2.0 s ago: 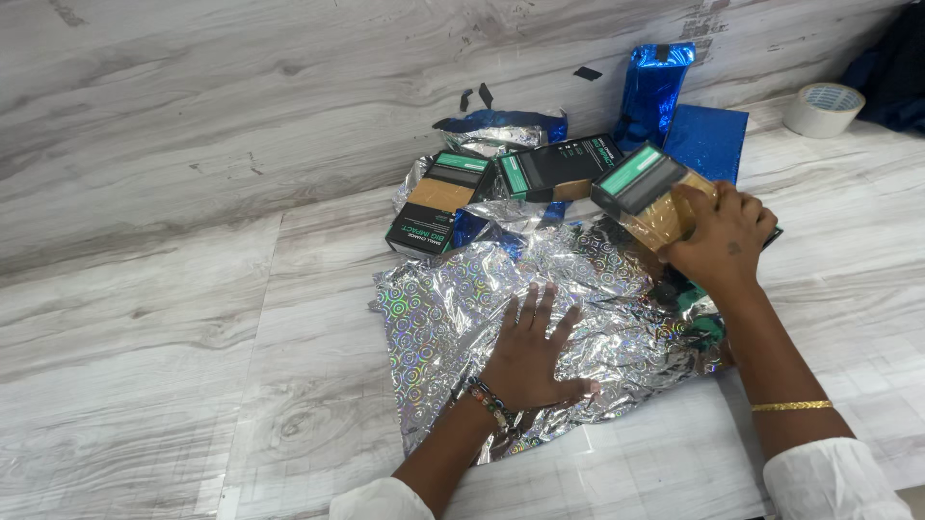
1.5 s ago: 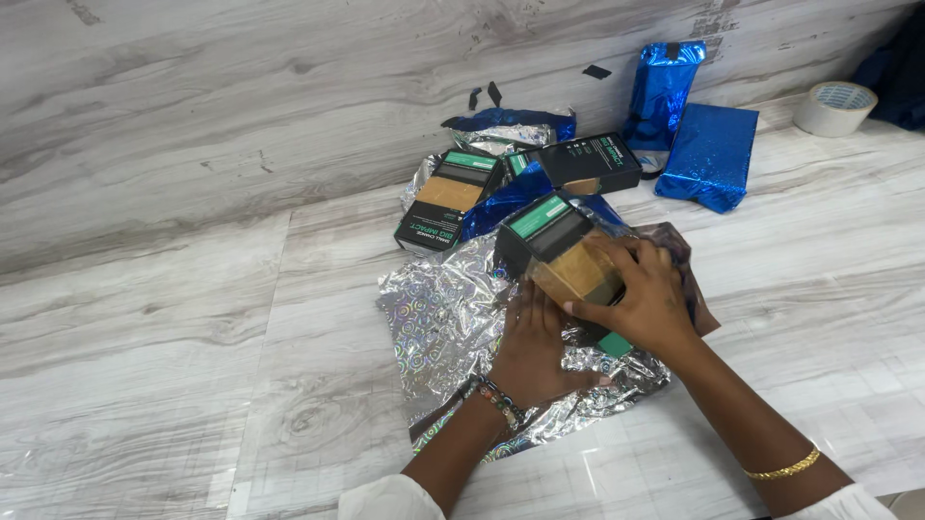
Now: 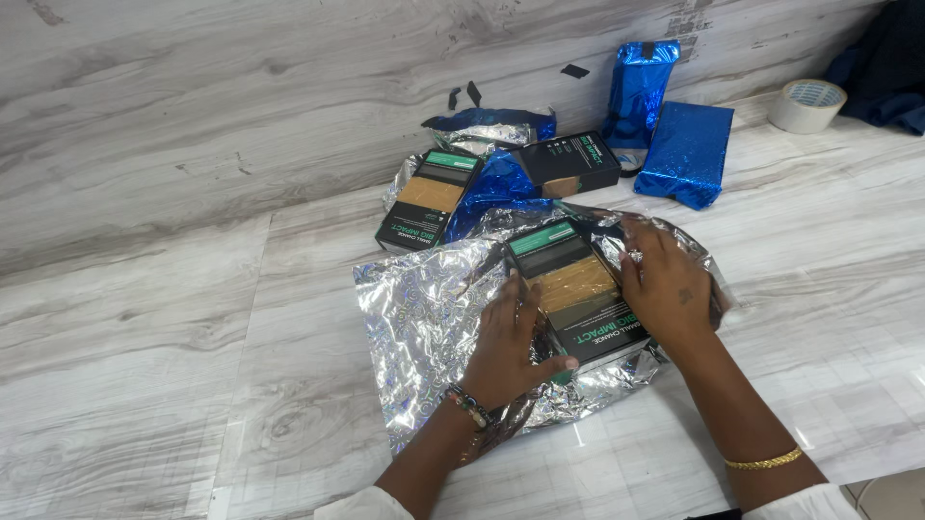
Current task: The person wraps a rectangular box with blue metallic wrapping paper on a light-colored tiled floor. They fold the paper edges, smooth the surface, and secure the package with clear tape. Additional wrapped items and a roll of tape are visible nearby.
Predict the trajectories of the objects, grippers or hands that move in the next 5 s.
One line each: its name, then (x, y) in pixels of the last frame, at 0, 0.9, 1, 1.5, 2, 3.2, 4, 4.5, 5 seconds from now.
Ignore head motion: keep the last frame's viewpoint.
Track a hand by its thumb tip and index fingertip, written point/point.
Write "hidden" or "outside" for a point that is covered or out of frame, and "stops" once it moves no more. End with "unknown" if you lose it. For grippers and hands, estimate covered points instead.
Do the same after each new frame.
blue and silver metallic wrapping sheet: (513, 329) (506, 325) (505, 325) (506, 307) (578, 288) (564, 279) (557, 287) (558, 301) (555, 299)
left hand: (576, 363)/(535, 285) (588, 376)/(536, 281) (587, 378)/(532, 281) (544, 348)/(541, 302) (577, 364)/(564, 265) (481, 347)/(471, 332) (424, 327)/(443, 306) (545, 315)/(535, 285) (540, 316)/(534, 290)
right hand: (624, 255)/(631, 224) (580, 281)/(586, 274) (579, 283)/(585, 277) (581, 318)/(555, 303) (564, 322)/(566, 307) (610, 281)/(609, 265) (610, 285)/(604, 271) (609, 279)/(601, 239) (623, 271)/(651, 214)

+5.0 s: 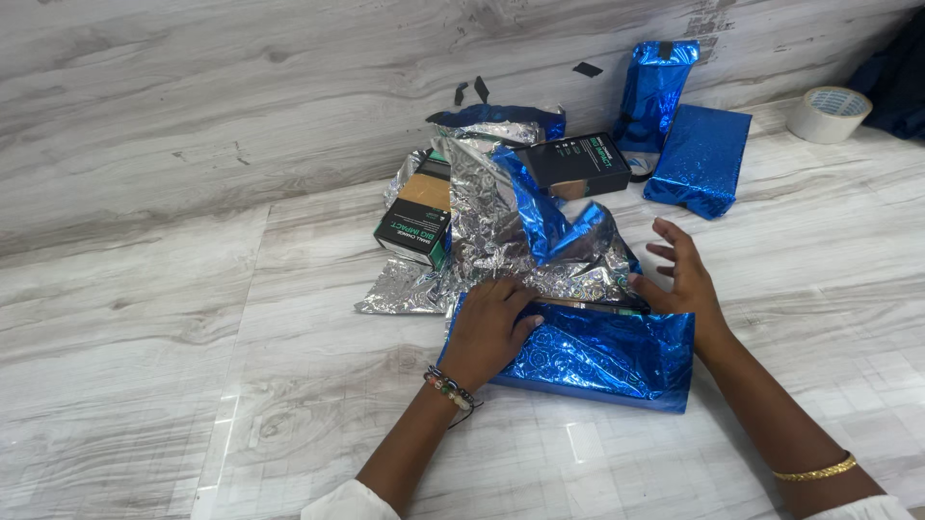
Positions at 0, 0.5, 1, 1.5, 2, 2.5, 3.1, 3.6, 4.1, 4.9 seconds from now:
left hand: (540, 321)/(535, 294) (534, 317)/(525, 291) (536, 318)/(525, 299) (531, 314)/(527, 295) (530, 311)/(527, 295) (530, 310)/(525, 294) (529, 308)/(518, 296) (519, 306)/(504, 292) (493, 310)/(487, 299) (491, 306)/(487, 300)
right hand: (629, 277)/(661, 218) (644, 272)/(651, 272) (571, 353)/(559, 330) (589, 299)/(598, 302) (624, 286)/(607, 293) (621, 300)/(627, 296) (681, 287)/(623, 297) (626, 307)/(632, 306) (620, 304)/(633, 306) (623, 297)/(638, 302)

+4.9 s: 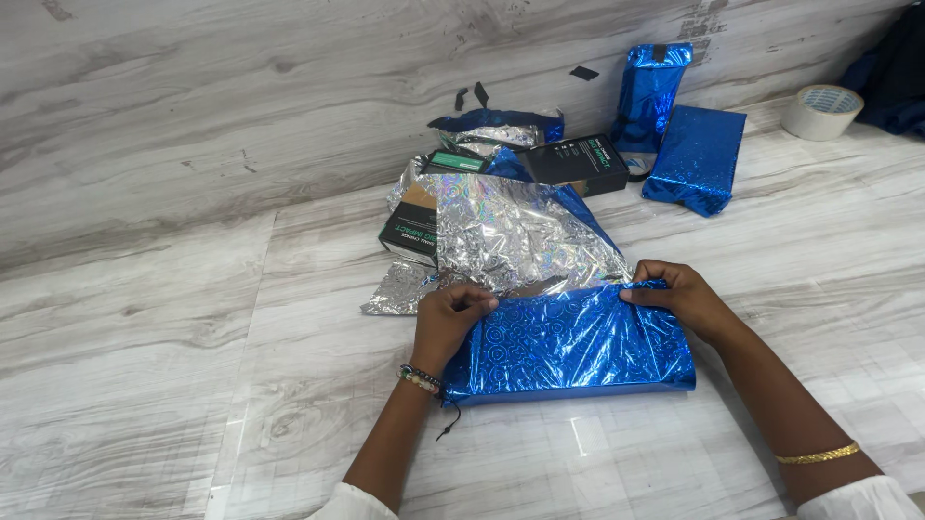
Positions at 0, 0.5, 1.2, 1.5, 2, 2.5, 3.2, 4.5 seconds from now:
left hand: (493, 306)/(489, 300) (490, 299)/(485, 285) (488, 302)/(482, 290) (488, 301)/(484, 293) (491, 304)/(493, 297) (488, 305)/(492, 297) (485, 288)/(473, 273) (536, 409)/(520, 312)
right hand: (623, 296)/(638, 300) (625, 291)/(627, 289) (621, 297)/(617, 296) (617, 296)/(629, 293) (603, 297)/(584, 280) (613, 310)/(585, 297) (614, 312)/(586, 299) (540, 413)/(536, 310)

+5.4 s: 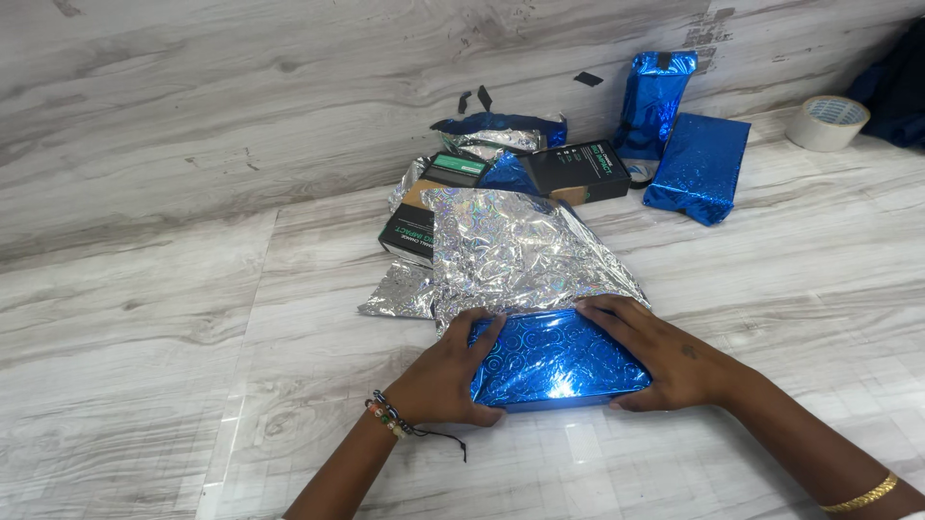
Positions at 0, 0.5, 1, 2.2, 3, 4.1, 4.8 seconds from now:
left hand: (500, 422)/(498, 315) (493, 422)/(479, 312) (499, 421)/(472, 310) (481, 386)/(465, 334) (479, 308)/(464, 300) (482, 303)/(484, 252) (505, 334)/(512, 284)
right hand: (612, 411)/(577, 304) (614, 408)/(589, 302) (620, 400)/(605, 286) (630, 368)/(620, 316) (619, 292)/(626, 293) (611, 283)/(630, 288) (608, 283)/(617, 239)

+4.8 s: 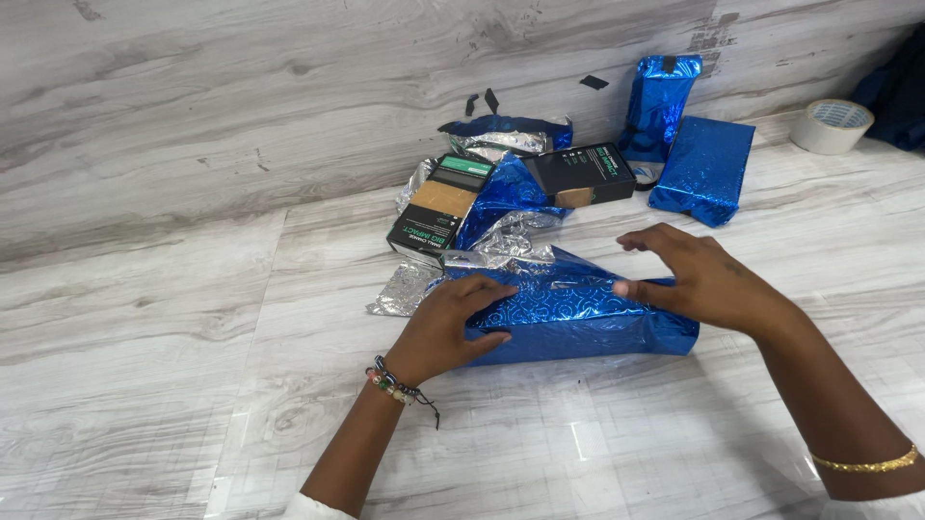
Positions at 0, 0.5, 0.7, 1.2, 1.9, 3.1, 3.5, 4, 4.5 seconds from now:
blue and silver metallic wrapping sheet: (564, 311) (557, 308) (558, 311) (558, 377) (566, 376) (563, 376) stops
left hand: (510, 343)/(517, 292) (498, 344)/(495, 289) (494, 347)/(490, 294) (486, 363)/(484, 344) (492, 365)/(483, 346) (513, 320)/(500, 311) (512, 318)/(503, 309) (517, 318)/(513, 313) (518, 334)/(514, 335)
right hand: (614, 292)/(623, 247) (608, 335)/(606, 290) (613, 337)/(618, 302) (604, 353)/(602, 342) (649, 294)/(661, 298) (520, 405)/(522, 333) (556, 459)/(525, 337) (545, 451)/(526, 331) (541, 428)/(525, 337)

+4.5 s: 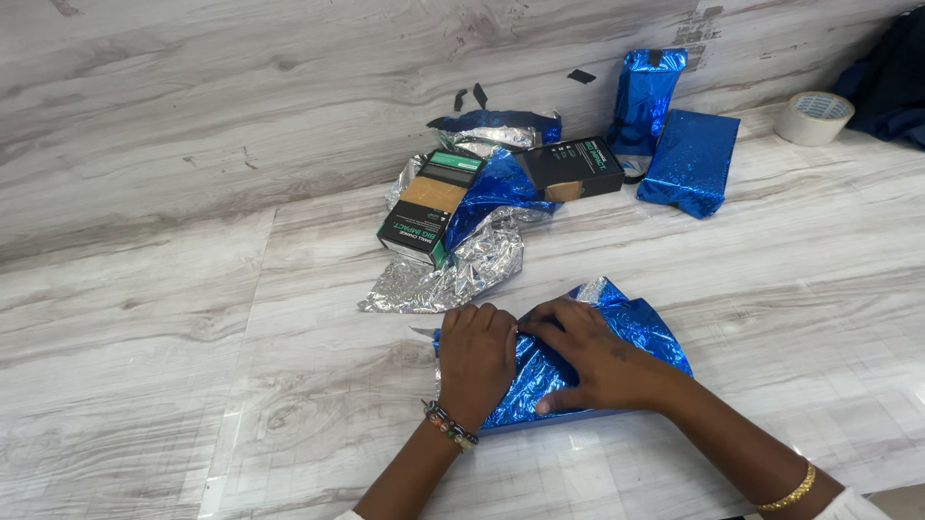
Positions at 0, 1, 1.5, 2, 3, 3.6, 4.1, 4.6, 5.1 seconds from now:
blue and silver metallic wrapping sheet: (554, 364) (560, 369) (561, 374) (560, 379) (559, 333) (554, 287) (551, 287) stops
left hand: (515, 326)/(511, 327) (517, 327)/(517, 328) (536, 341)/(529, 325) (524, 356)/(532, 343) (542, 390)/(528, 310) (557, 336)/(534, 262) (559, 336)/(535, 263) (555, 336)/(532, 278) (553, 337)/(531, 262)
right hand: (539, 418)/(522, 329) (565, 319)/(572, 318) (573, 331)/(575, 324) (575, 339)/(569, 329) (596, 384)/(563, 301) (585, 328)/(559, 261) (519, 177)/(525, 167) (456, 103)/(460, 110) (457, 112)/(459, 119)

